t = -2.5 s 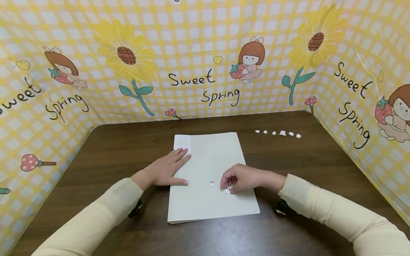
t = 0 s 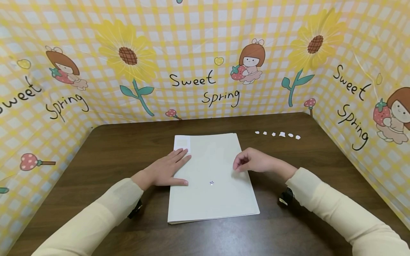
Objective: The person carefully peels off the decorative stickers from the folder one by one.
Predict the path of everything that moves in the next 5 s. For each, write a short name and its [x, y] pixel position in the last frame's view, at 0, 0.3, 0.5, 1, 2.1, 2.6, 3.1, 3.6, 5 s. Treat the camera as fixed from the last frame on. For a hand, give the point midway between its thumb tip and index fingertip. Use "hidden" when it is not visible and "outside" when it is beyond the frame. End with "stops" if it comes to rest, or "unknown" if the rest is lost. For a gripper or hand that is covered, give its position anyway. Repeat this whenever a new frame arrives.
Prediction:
small white-backed sticker: [234, 171] [241, 158] [245, 150] [258, 137] [256, 138] [257, 138] [257, 138] [257, 138] hidden
right hand: [229, 169] [233, 158] [237, 151] [249, 136] [247, 138] [248, 137] [248, 138] [248, 137] [234, 147]

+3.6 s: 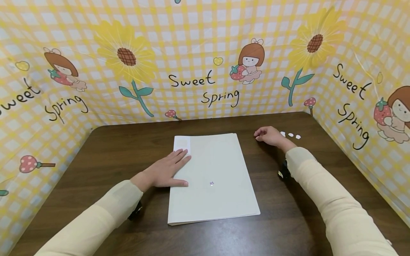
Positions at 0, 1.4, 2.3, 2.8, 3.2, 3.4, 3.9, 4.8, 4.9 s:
right hand: [248, 137] [234, 147] [209, 172] [203, 182] [204, 183] [203, 183] [204, 185] stops

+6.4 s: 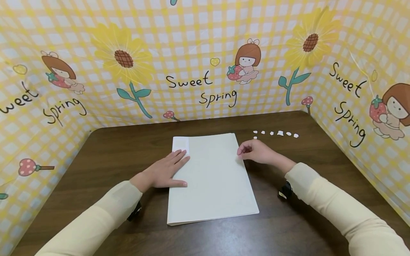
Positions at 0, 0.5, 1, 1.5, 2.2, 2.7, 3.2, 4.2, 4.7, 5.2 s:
small purple and white sticker: [239, 155] [251, 144] [260, 138] [262, 138] [262, 139] [262, 139] [262, 138] hidden hidden [262, 139]
right hand: [231, 156] [244, 144] [252, 138] [254, 138] [253, 139] [254, 139] [253, 139] [246, 139] [236, 145] [216, 159]

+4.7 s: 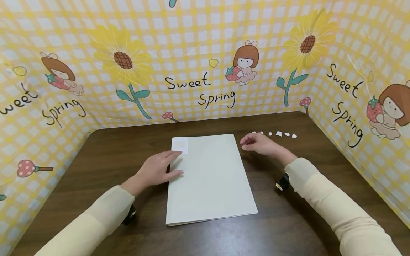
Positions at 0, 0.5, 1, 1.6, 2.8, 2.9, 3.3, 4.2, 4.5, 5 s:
pale cream folder: [208, 178] [208, 178] [208, 178] [208, 178] [208, 176] [209, 176] [208, 175] [210, 169] [211, 168] [212, 165]
left hand: [176, 162] [169, 161] [168, 163] [167, 163] [166, 164] [167, 163] [167, 164] [167, 154] [172, 153] [175, 149]
right hand: [234, 145] [215, 159] [204, 166] unknown

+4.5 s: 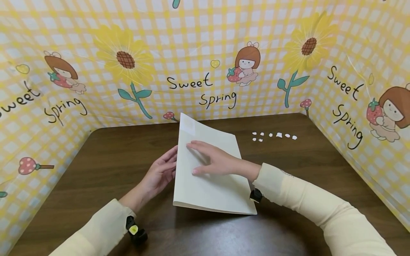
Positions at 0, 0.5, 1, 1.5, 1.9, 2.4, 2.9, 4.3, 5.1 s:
pale cream folder: [212, 168] [213, 165] [209, 158] [207, 155] [201, 152] [192, 146] [187, 148] [207, 158] [212, 163]
left hand: [173, 153] [176, 149] [178, 139] [181, 130] [179, 123] [178, 117] [183, 118] [216, 141] [193, 161]
right hand: [183, 157] [183, 151] [186, 140] [189, 132] [186, 125] [185, 118] [189, 120] [225, 128] [229, 140]

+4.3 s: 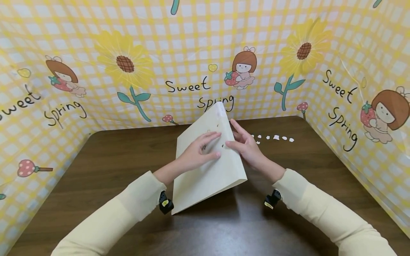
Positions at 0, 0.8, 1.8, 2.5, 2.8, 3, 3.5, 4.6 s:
pale cream folder: [204, 159] [209, 165] [206, 170] stops
small yellowish sticker: [217, 126] [217, 126] [217, 126] [217, 126] [217, 126] [217, 126] [217, 126] [213, 147]
left hand: [213, 143] [191, 163] unknown
right hand: [222, 130] [227, 143] [228, 157] [227, 158] [227, 158] [227, 157] [216, 149] [210, 152]

